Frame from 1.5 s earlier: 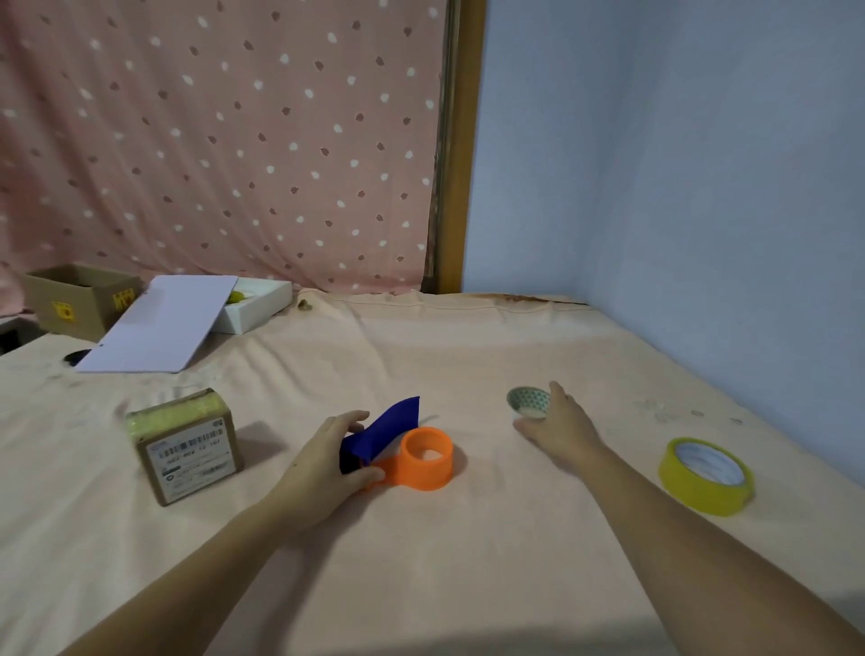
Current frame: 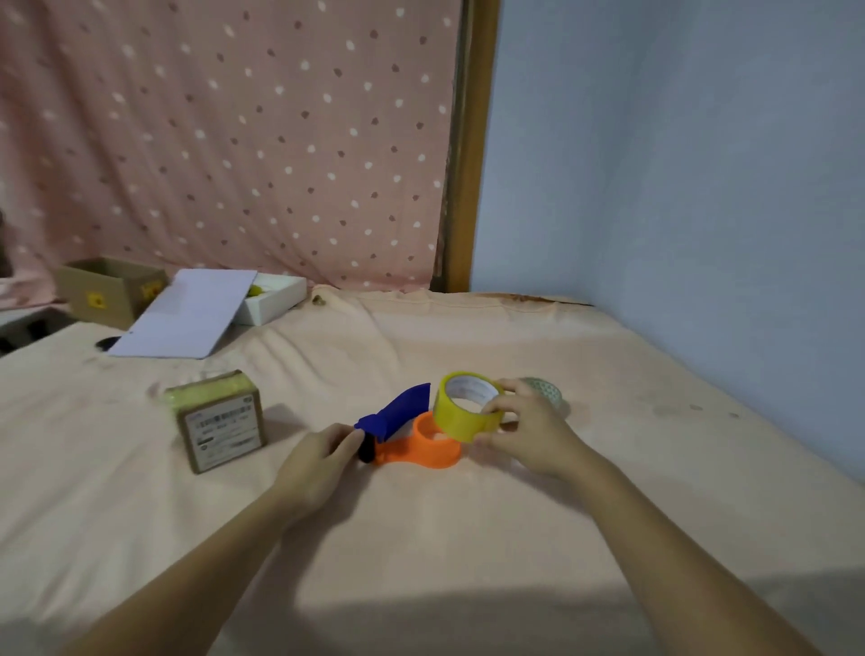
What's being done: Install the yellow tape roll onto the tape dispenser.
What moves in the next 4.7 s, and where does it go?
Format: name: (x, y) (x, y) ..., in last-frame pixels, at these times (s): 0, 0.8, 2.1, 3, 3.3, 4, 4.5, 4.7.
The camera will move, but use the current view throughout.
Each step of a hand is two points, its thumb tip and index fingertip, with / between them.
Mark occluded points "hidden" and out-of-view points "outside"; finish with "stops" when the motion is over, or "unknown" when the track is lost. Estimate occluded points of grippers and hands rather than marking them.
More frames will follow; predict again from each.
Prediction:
yellow tape roll: (469, 406) (439, 434) (465, 439) stops
blue and orange tape dispenser: (406, 430) (405, 425) (435, 419) stops
left hand: (356, 433)/(364, 441) (363, 419)/(360, 437) (442, 445)/(441, 457) (435, 434)/(430, 458) (437, 438)/(436, 456) (441, 434)/(437, 455) (445, 440)/(440, 462) (446, 444)/(439, 463)
right hand: (477, 442)/(477, 424) (433, 468)/(449, 451) (446, 469)/(461, 444) (449, 468)/(460, 440) (460, 462)/(460, 446) stops

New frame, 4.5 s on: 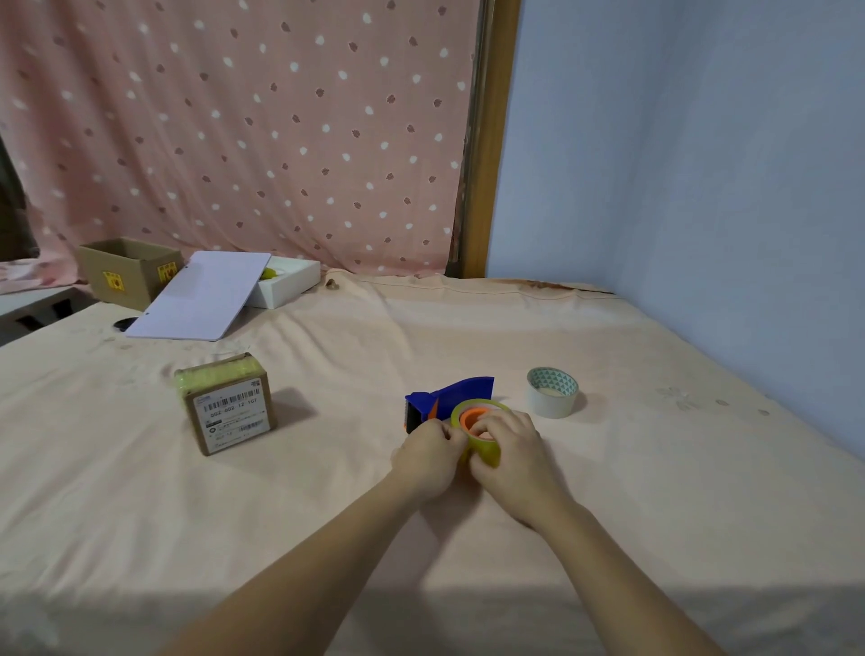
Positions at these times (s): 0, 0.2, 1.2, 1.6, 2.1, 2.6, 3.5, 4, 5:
yellow tape roll: (480, 429) (479, 430) (482, 428) (483, 428) (481, 429) (481, 431) (479, 434) (483, 438) (467, 443)
left hand: (458, 430)/(453, 453) (460, 435)/(451, 455) (462, 424)/(467, 450) (468, 424)/(460, 436) (463, 425)/(457, 442) (466, 425)/(449, 454) (450, 439)/(442, 445) (414, 443)/(402, 445) (396, 414)/(401, 428)
right hand: (478, 455)/(472, 440) (477, 456)/(473, 439) (472, 453)/(470, 436) (470, 457)/(470, 432) (471, 456)/(473, 447) (466, 450)/(478, 445) (470, 453)/(470, 436) (492, 462)/(470, 435) (439, 446)/(436, 444)

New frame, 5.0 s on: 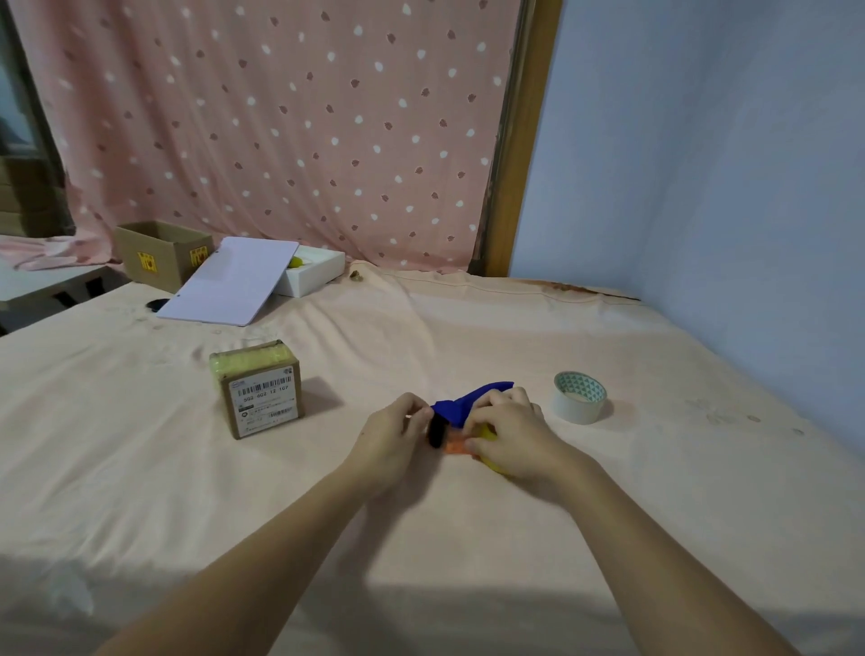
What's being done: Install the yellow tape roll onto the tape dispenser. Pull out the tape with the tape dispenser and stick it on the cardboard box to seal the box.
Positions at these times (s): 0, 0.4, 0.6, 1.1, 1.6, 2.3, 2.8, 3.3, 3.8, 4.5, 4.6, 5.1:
yellow tape roll: (495, 442) (493, 442) (494, 441) (507, 442) (507, 443) (503, 438) (503, 439) (511, 442) (518, 450) (549, 445) stops
blue and orange tape dispenser: (468, 415) (465, 415) (465, 415) (463, 418) (464, 415) (465, 418) (466, 419) (475, 423) (483, 428) (513, 421) stops
left hand: (425, 409)/(429, 423) (422, 413)/(428, 424) (422, 414)/(429, 425) (428, 428)/(430, 427) (456, 431)/(425, 423) (434, 427)/(425, 418) (429, 433)/(421, 428) (415, 424)/(404, 420) (415, 432)/(417, 435) (431, 417)/(433, 419) (424, 410)/(425, 415) (286, 394)/(271, 340)
right hand: (466, 443)/(463, 442) (470, 431)/(470, 438) (473, 424)/(470, 430) (467, 424)/(462, 432) (468, 431)/(463, 435) (467, 432)/(463, 401) (470, 443)/(468, 385) (498, 472)/(483, 401) (523, 436)/(502, 415) (551, 432)/(529, 409) (550, 427)/(530, 406) (540, 391)/(532, 372)

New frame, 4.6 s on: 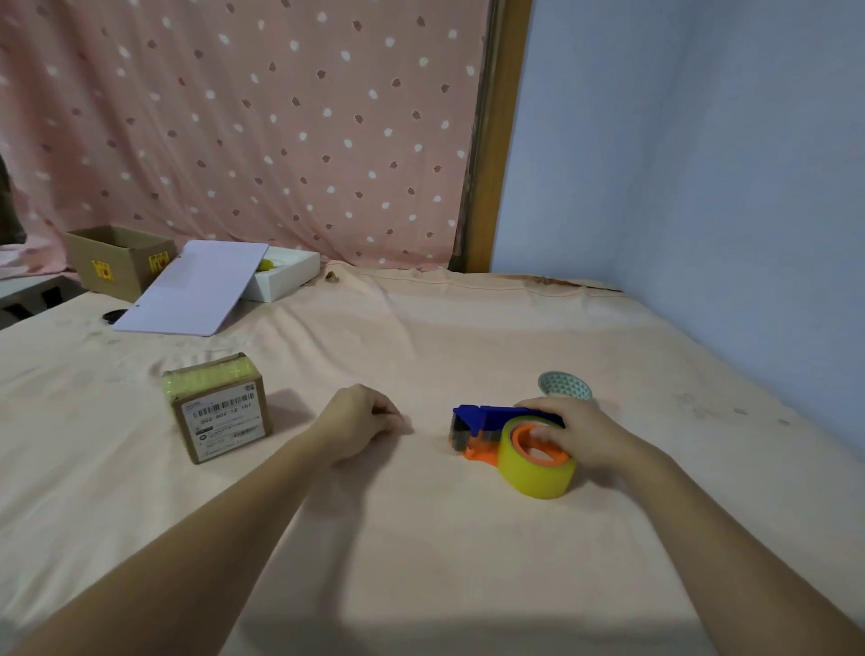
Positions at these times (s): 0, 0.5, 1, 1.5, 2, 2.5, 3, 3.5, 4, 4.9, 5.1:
yellow tape roll: (537, 457) (535, 459) (535, 459) (535, 459) (537, 446) (507, 335) (506, 355) (533, 400) (512, 392) (515, 405) (518, 405)
blue and orange tape dispenser: (497, 431) (497, 432) (497, 432) (497, 432) (501, 418) (464, 309) (457, 330) (482, 373) (460, 374) (465, 389) (466, 389)
small cardboard box with shipping label: (218, 407) (228, 409) (350, 425) (415, 468) (449, 477) stops
left hand: (401, 421)/(402, 427) (248, 413)/(231, 354) (342, 450)/(318, 363) (397, 498)/(382, 403) (430, 515)/(412, 412) (365, 315)/(423, 375) (383, 375)/(390, 379) (383, 372)/(382, 386) (381, 412)/(375, 428) (397, 430)/(401, 451) (391, 443)/(386, 442)
right hand: (534, 434)/(513, 413) (522, 397)/(513, 377) (347, 436)/(370, 385) (525, 426)/(539, 393) (537, 421)/(545, 416) (516, 302)/(529, 286) (505, 328)/(507, 288) (502, 336)/(496, 306) (474, 342)/(460, 325) (476, 357)/(462, 342) (478, 356)/(462, 345)

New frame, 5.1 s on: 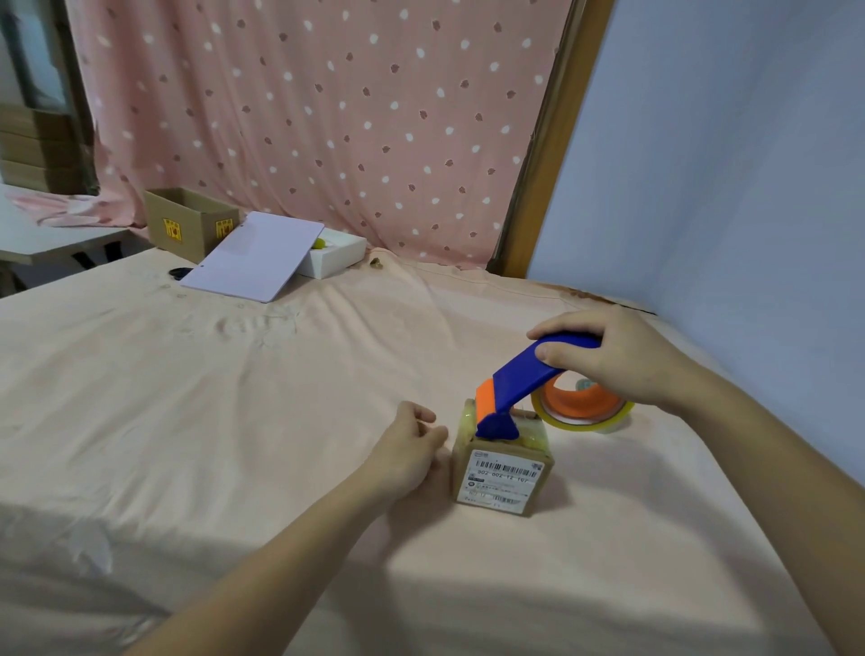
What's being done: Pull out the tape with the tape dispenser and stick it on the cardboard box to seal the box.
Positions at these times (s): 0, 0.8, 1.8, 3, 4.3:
yellow tape roll: (581, 395) (616, 412) (724, 451) (644, 432) (688, 457)
blue and orange tape dispenser: (528, 376) (562, 388) (664, 424) (585, 416) (644, 413)
small cardboard box with shipping label: (500, 460) (515, 462) (513, 459) (491, 442) (492, 437)
left hand: (442, 419)/(436, 418) (527, 465)/(493, 398) (519, 467)/(486, 399) (489, 419)/(495, 428) (487, 423)/(487, 418)
right hand: (543, 347)/(529, 336) (581, 366)/(564, 345) (690, 406)/(674, 391) (598, 363)/(592, 382) (704, 398)/(693, 423)

